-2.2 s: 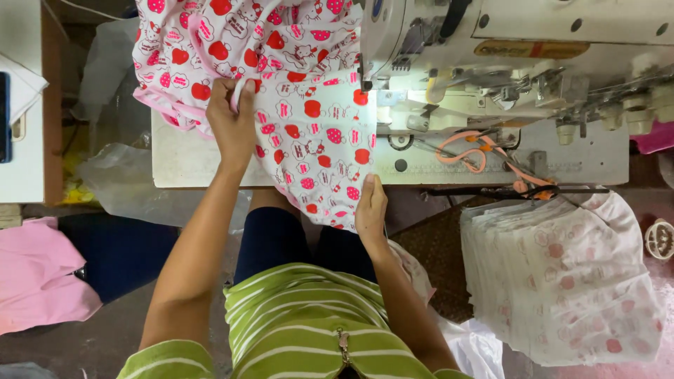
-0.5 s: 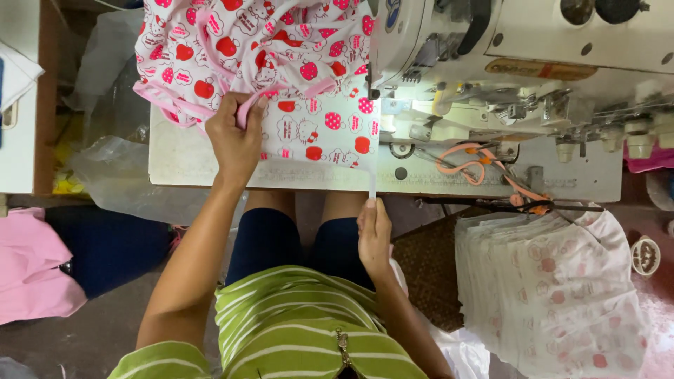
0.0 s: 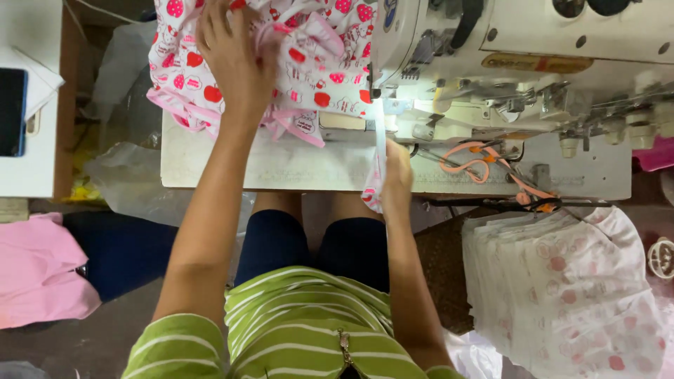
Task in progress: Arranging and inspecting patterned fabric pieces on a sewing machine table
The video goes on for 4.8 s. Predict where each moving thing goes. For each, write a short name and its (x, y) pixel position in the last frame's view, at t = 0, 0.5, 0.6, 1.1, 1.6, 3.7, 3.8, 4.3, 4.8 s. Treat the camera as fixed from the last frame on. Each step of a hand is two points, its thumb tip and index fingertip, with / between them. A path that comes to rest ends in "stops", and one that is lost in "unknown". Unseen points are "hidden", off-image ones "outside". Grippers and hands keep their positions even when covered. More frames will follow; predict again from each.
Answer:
strawberry-print fabric piece: (375, 192) (382, 193) (426, 217) (339, 210) (331, 171) (330, 126) (336, 131) (324, 152) (327, 137)
bunched pink-trimmed printed fabric: (211, 63) (206, 59) (207, 59) (217, 51) stops
white elastic strip: (380, 132) (384, 145) (385, 138) (377, 130) (378, 130) (382, 116) (382, 114) (383, 130) (387, 121)
left hand: (280, 33)/(253, 23) (266, 48)/(229, 21) (264, 59)/(222, 28) (329, 172)/(336, 174) (312, 94)/(310, 95) outside (338, 107)/(289, 55) (261, 117)/(260, 126) (310, 176)/(277, 148)
right hand: (397, 151)/(383, 158) (416, 237)/(414, 243) (478, 243)/(475, 237) (353, 225)/(355, 205) (383, 163)/(376, 165) (376, 137)/(367, 153) (380, 132)/(371, 149) (379, 171)/(368, 186) (381, 141)/(371, 155)

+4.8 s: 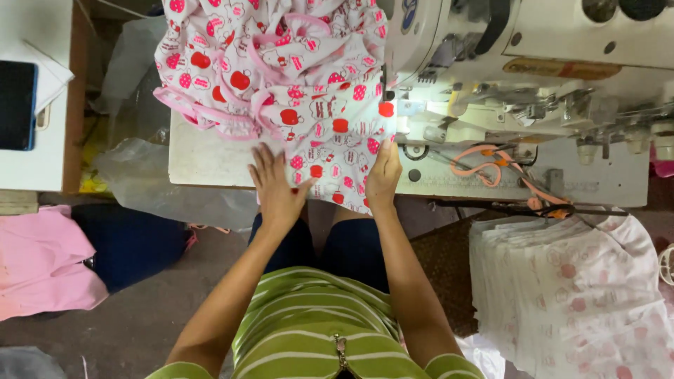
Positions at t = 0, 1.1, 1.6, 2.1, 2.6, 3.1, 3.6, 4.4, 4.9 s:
strawberry-print fabric piece: (332, 142) (322, 107) (312, 70) (326, 97) (319, 85) (319, 85) (319, 85) hidden hidden
strawberry-print fabric piece: hidden hidden (394, 219) (475, 233) (340, 209) (344, 183) (346, 208) (338, 168) (330, 138)
white elastic strip: (394, 124) (386, 161) (391, 140) (398, 134) (393, 136) (389, 140) (389, 154) (389, 133) (389, 136)
left hand: (315, 179)/(281, 151) (272, 94)/(263, 92) (278, 46)/(266, 20) (276, 74)/(267, 57) (295, 124)/(332, 145) (329, 104)/(334, 95) (329, 139)/(326, 133) (336, 51)/(317, 55) outside
right hand: (388, 144)/(377, 158) (388, 184)/(375, 203) (434, 208)/(427, 204) (486, 243)/(489, 228) (388, 189)/(395, 175) (388, 185)/(381, 182) (389, 225)/(376, 237) (381, 167)/(377, 185) (382, 177)/(375, 195)

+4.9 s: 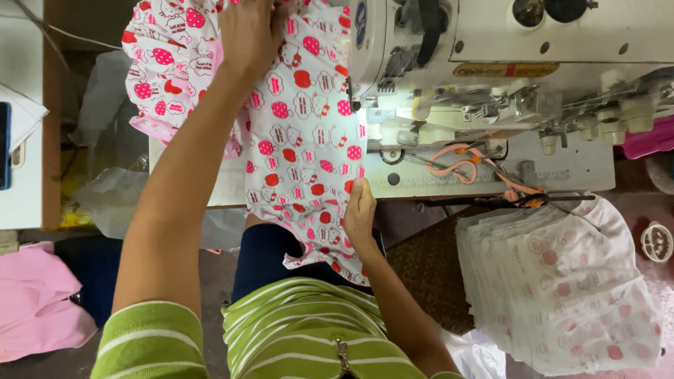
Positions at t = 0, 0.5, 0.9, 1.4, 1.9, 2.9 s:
strawberry-print fabric piece: (305, 147) (305, 130) (307, 156) (305, 141) (310, 146) (304, 89)
bunched pink-trimmed printed fabric: (179, 65) (179, 65) (179, 65) (179, 65) (179, 65) (206, 80)
white elastic strip: (362, 142) (365, 128) (366, 138) (364, 131) (363, 149) (364, 142)
left hand: (275, 5)/(274, 5) (283, 9)/outside (248, 177)/(246, 178) (271, 154)/(229, 128) (276, 190)/(269, 193) (276, 83)/(261, 54)
right hand: (359, 181)/(354, 200) (361, 146)/(353, 162) (368, 168)/(357, 183) (362, 152)/(352, 168) (368, 191)/(357, 209) (370, 172)/(357, 167)

